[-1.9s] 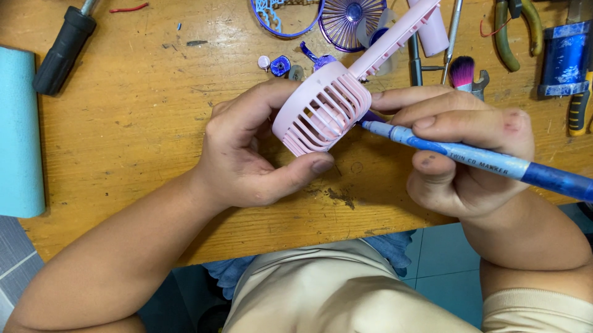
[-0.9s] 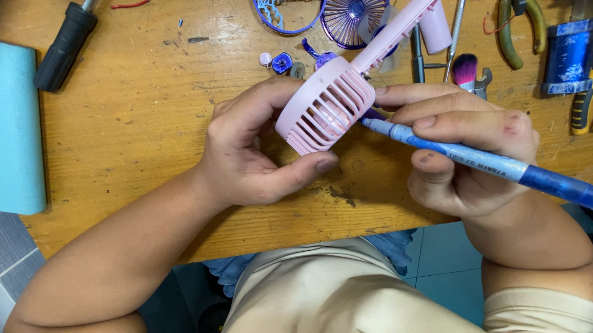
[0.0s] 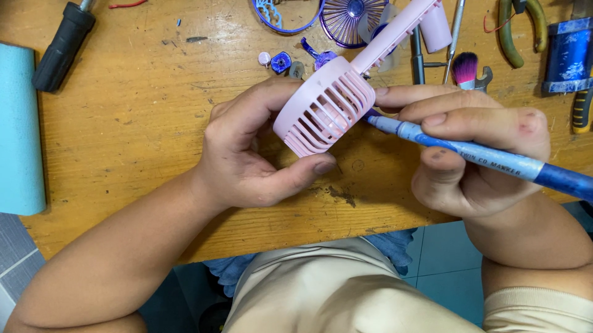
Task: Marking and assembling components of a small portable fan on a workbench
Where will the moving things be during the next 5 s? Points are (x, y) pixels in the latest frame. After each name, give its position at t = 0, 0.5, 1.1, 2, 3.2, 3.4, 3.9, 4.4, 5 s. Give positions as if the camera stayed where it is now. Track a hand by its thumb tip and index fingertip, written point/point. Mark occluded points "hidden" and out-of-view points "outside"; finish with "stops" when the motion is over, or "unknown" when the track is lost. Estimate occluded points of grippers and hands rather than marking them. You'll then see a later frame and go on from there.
blue marker pen: (482, 155) (481, 160) (484, 158) (487, 155) (489, 161) (491, 156) (493, 159) (493, 163) (495, 154)
right hand: (439, 154)/(435, 123) (435, 157)/(432, 126) (445, 158)/(444, 122) (446, 153)/(448, 120) (443, 158)/(441, 125) (450, 146)/(459, 118) (450, 151)/(448, 122) (447, 156)/(454, 126) (455, 143)/(454, 119)

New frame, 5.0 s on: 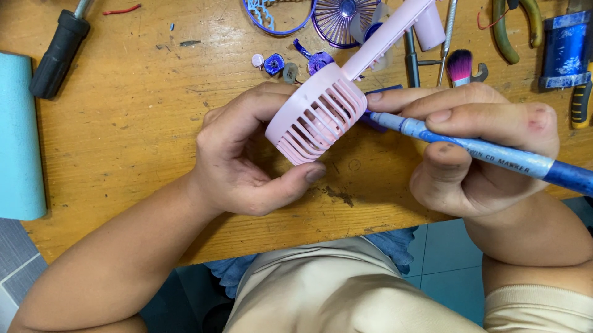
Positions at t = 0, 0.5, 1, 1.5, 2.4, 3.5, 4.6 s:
pink fan housing with handle: (325, 105) (327, 112) (328, 113) (328, 112) (329, 115) stops
blue marker pen: (484, 152) (497, 153) (491, 161) (490, 169) (488, 166) (495, 158) (501, 160)
left hand: (316, 168)/(302, 112) (307, 169)/(299, 121) (311, 168)/(304, 120) stops
right hand: (443, 142)/(443, 117) (475, 159)/(460, 121) (459, 162)/(469, 124) (450, 168)/(454, 131) (455, 164)/(457, 131) (463, 152)/(466, 125) (459, 156)/(502, 120)

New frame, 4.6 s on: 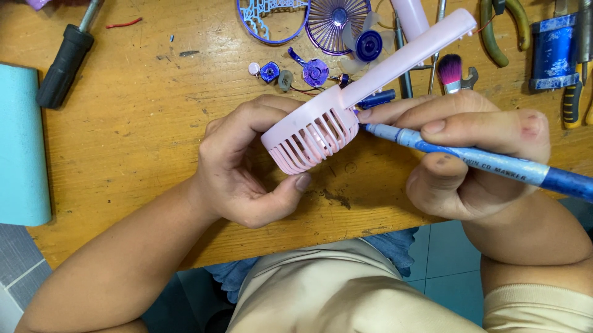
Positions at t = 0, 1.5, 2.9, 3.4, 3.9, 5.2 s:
pink fan housing with handle: (322, 122) (325, 129) (291, 116) stops
blue marker pen: (482, 159) (522, 180) (435, 174) (436, 176) stops
left hand: (303, 174)/(298, 128) (300, 159)/(299, 106) (258, 146)/(266, 73) (260, 146)/(266, 75) stops
right hand: (443, 157)/(480, 122) (537, 204)/(520, 165) (384, 174)/(380, 148) (385, 177)/(382, 149) (385, 173)/(384, 150) (384, 180)/(380, 154)

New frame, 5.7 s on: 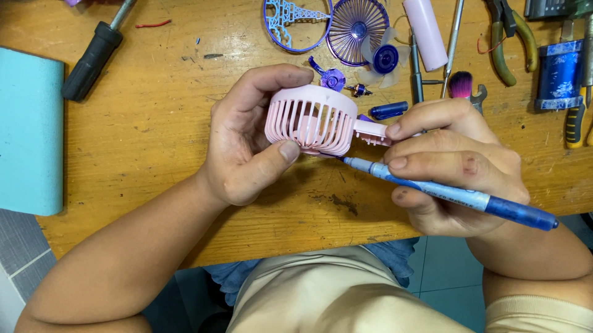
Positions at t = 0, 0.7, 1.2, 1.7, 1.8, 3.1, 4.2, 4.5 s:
blue marker pen: (449, 191) (456, 190) (462, 186) (462, 182) (460, 186) (461, 181) (464, 179) (464, 175)
right hand: (400, 196)/(397, 164) (408, 192)/(404, 163) (410, 179)/(410, 158) (411, 171)/(411, 151) (410, 177)/(409, 156) (409, 169)/(407, 152) stops

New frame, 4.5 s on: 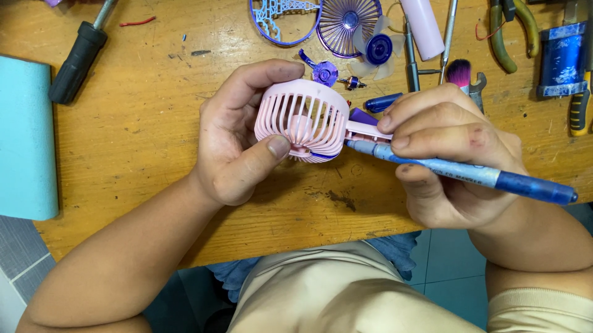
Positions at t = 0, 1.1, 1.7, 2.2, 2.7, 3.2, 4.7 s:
pink fan housing with handle: (311, 122) (311, 122) (312, 121) (312, 121) (312, 120) (317, 115) (291, 112)
blue marker pen: (460, 170) (465, 170) (459, 174) (456, 177) (456, 176) (498, 153) (438, 196)
left hand: (282, 144)/(290, 74) (284, 143)/(292, 74) (283, 142)/(290, 71) (284, 141)/(291, 70) (284, 139)/(292, 71) (284, 120)/(301, 58) (253, 113)/(290, 52)
right hand: (406, 167)/(402, 146) (411, 168)/(408, 148) (401, 165)/(400, 147) (401, 164)/(402, 148) (403, 165)/(402, 148) (526, 178)/(494, 138) (405, 192)/(415, 166)

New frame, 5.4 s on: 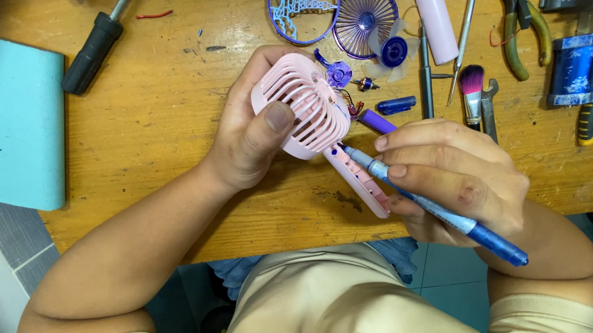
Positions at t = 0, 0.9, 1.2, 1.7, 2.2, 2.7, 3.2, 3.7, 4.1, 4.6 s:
blue marker pen: (432, 204) (428, 194) (429, 192) (428, 193) (431, 195) (430, 194) (475, 186) (449, 200) (443, 199) (439, 202)
left hand: (284, 111)/(306, 67) (289, 106)/(302, 70) (286, 104)/(300, 71) (286, 104)/(300, 71) (285, 104)/(299, 71) (288, 105)/(301, 69) (287, 108)/(312, 65) (287, 111)/(317, 60) stops
right hand: (393, 199)/(395, 170) (394, 186)/(397, 160) (396, 190)/(397, 158) (391, 188)/(393, 159) (393, 187)/(397, 157) (393, 189)/(397, 158) (443, 181)/(443, 154) (409, 193)/(409, 165) (402, 192)/(403, 160) (396, 194)/(400, 161)

